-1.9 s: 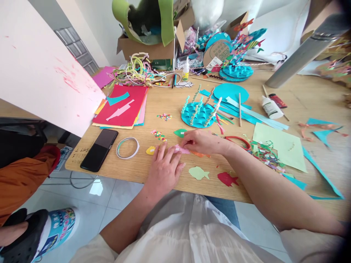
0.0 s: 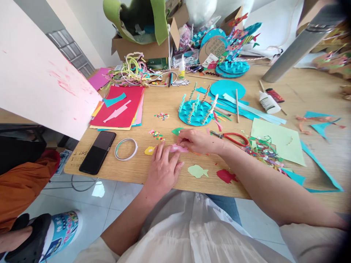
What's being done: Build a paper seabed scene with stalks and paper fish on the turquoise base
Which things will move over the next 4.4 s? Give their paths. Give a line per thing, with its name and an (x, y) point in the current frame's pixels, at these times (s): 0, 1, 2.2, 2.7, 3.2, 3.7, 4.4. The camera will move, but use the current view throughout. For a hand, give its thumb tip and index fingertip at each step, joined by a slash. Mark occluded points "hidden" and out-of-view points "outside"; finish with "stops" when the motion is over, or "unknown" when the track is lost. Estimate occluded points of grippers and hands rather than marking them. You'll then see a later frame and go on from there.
right hand: (183, 144)/(181, 148) (185, 144)/(182, 149) (182, 145)/(181, 149) (182, 146)/(180, 149) (181, 145)/(178, 148) (180, 145)/(178, 148) (247, 138)/(244, 142)

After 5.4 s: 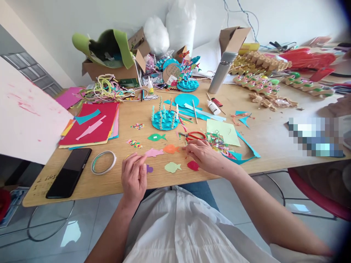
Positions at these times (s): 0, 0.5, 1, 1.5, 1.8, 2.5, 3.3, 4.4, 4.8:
left hand: (143, 165)/(148, 156) (133, 175)/(140, 164) (150, 180)/(151, 168) (152, 179)/(151, 167) stops
right hand: (193, 153)/(188, 156) (223, 143)/(220, 143) (158, 154)/(157, 159) (152, 161)/(152, 166) (152, 161)/(152, 167) (151, 161)/(149, 162) stops

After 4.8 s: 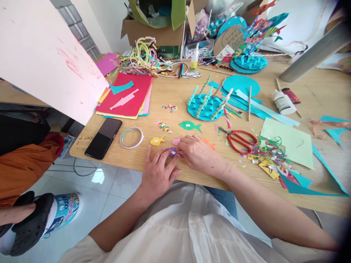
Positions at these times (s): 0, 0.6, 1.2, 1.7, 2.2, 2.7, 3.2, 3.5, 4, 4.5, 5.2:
right hand: (180, 152)/(178, 153) (181, 151)/(177, 152) (181, 149)/(178, 151) (180, 150)/(176, 151) (180, 150)/(177, 152) (180, 145)/(175, 148) (175, 152)/(176, 154) (172, 153)/(175, 155) (176, 145)/(176, 148) (299, 149)/(288, 151) (281, 140)/(269, 141)

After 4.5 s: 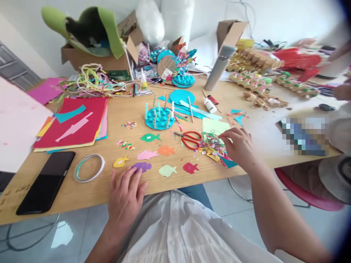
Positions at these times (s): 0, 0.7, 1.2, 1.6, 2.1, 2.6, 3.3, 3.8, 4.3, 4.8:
pink paper fish: (146, 155) (146, 155) (146, 155) (146, 155) (146, 155) (151, 151) (153, 161) (155, 160) (160, 161) (160, 161)
yellow paper fish: (120, 162) (120, 162) (121, 162) (130, 157) (133, 154) (136, 150) stops
left hand: (143, 182)/(143, 170) (141, 183)/(142, 173) (125, 176)/(124, 166) (134, 171)/(132, 159) (136, 168)/(134, 157) (142, 162)/(139, 153) (141, 179)/(148, 170) (153, 174)/(155, 164) (153, 173)/(155, 166) (146, 179)/(149, 171)
right hand: (222, 137)/(218, 140) (207, 135)/(202, 137) (149, 143)/(145, 150) (154, 134)/(149, 132) (153, 154)/(148, 159) (157, 147)/(153, 151) (159, 156)/(155, 160) (161, 157)/(158, 161) (173, 137)/(172, 140) (168, 138)/(168, 140)

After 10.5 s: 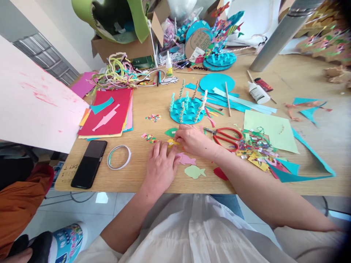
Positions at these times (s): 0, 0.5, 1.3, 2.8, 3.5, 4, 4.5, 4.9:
left hand: (179, 157)/(176, 146) (178, 156)/(176, 147) (171, 144)/(170, 145) (168, 142)/(170, 146) (162, 140)/(163, 143) (229, 122)/(230, 128) (220, 96)/(228, 97) (165, 137)/(173, 134)
right hand: (180, 139)/(176, 143) (179, 135)/(176, 139) stops

